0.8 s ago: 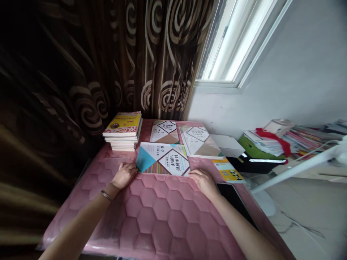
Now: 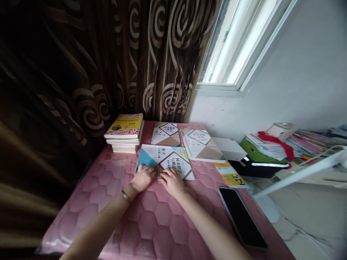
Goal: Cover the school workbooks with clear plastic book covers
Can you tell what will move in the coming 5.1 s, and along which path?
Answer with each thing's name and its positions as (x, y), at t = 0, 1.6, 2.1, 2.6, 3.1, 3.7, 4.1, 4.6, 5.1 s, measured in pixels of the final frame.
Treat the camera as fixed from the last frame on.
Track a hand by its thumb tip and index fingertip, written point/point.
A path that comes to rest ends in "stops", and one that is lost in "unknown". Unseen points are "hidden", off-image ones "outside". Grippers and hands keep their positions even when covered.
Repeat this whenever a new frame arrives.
white and blue math workbook: (165, 162) (164, 163) (167, 173) (166, 164) (164, 165) (167, 159) stops
left hand: (155, 176)/(155, 175) (142, 165)/(139, 162) (137, 154)/(139, 150) (154, 149)/(159, 142) (146, 170)/(146, 163) (147, 169)/(148, 166) (146, 173)/(148, 171) (163, 182)/(163, 180) (150, 179)/(149, 182)
right hand: (161, 179)/(160, 176) (186, 167)/(187, 167) (179, 195)/(181, 197) (160, 185)/(162, 189) (183, 170)/(182, 170) (183, 167)/(182, 162) (183, 166)/(180, 163) (164, 183)/(164, 182) (180, 181)/(178, 182)

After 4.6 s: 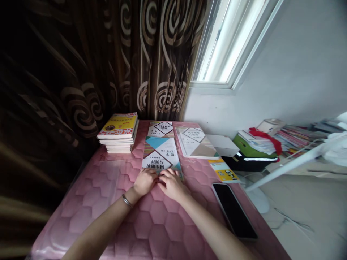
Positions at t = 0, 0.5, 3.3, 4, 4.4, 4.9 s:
white and blue math workbook: (161, 156) (162, 157) (156, 172) (163, 163) stops
left hand: (158, 181)/(158, 179) (145, 179)/(145, 182) (130, 162)/(135, 159) (146, 153)/(151, 151) (148, 179)/(151, 177) (155, 181)/(154, 182)
right hand: (160, 182)/(159, 181) (175, 179)/(174, 181) (185, 161)/(186, 162) (185, 163)/(185, 163) (186, 163)/(185, 160) (158, 181)/(158, 182)

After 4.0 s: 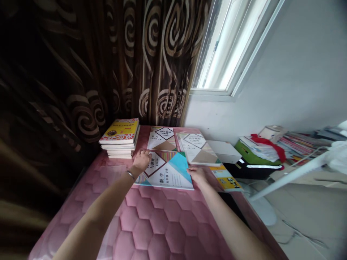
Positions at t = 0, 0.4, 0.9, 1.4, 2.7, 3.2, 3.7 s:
white and blue math workbook: (163, 169) (163, 169) (162, 169) (162, 168) (163, 171) (169, 184) (161, 181)
left hand: (147, 158)/(151, 156) (148, 185)/(151, 183) (155, 187)/(154, 189) (137, 186)/(137, 186) (131, 185)/(132, 185) (148, 184)/(146, 178) (137, 181)/(140, 173)
right hand: (186, 169)/(185, 170) (186, 169)/(186, 167) (158, 188)/(158, 188) (188, 189)/(187, 189) unknown

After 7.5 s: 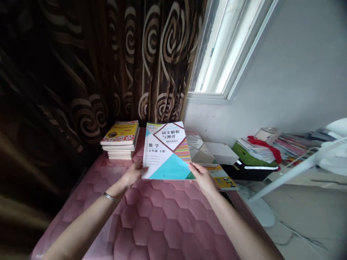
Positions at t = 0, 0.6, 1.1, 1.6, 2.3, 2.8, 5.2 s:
white and blue math workbook: (167, 151) (193, 149) stops
clear plastic book cover: (82, 212) (82, 212) (82, 212) (82, 212) (82, 212) (82, 212) (143, 193)
left hand: (152, 168)/(148, 164) (183, 159)/(180, 157) (190, 162)/(187, 157) (186, 163)/(185, 159) (185, 163)/(185, 161) (182, 166)/(183, 158) (114, 161)/(116, 153)
right hand: (188, 164)/(186, 163) (211, 158)/(210, 158) (213, 155)/(214, 156) (212, 155)/(211, 154) stops

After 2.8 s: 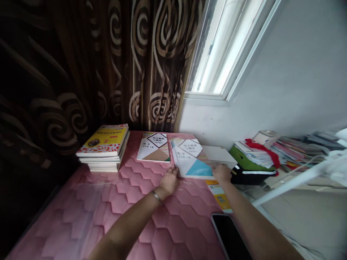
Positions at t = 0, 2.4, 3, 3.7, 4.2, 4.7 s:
clear plastic book cover: (62, 227) (131, 211) (150, 223) (146, 215) (148, 214) (149, 213)
left hand: (177, 181)/(178, 171) (69, 200)/(75, 186) (103, 204)/(104, 194) (157, 249)/(161, 218) (162, 254)/(164, 217) (162, 255)/(164, 219)

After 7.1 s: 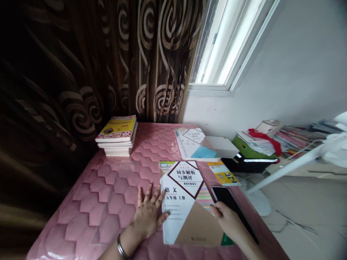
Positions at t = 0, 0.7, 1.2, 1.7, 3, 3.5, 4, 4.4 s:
white and tan Chinese workbook: (188, 199) (188, 200) (188, 200) (188, 200) (166, 219) (165, 220) (163, 222) (167, 222)
clear plastic book cover: (160, 198) (160, 199) (160, 199) (160, 200) (160, 185) (160, 187) (159, 188) (162, 187)
left hand: (168, 213)/(166, 191) (168, 214)/(165, 191) (168, 214)/(165, 191) (167, 213)/(165, 191) (161, 185)/(166, 178) (163, 191)/(165, 179) (164, 192)/(166, 180) (167, 189)/(171, 178)
right hand: (211, 205)/(215, 213) (211, 205)/(213, 211) (211, 205)/(211, 210) (204, 194)/(206, 196) unknown

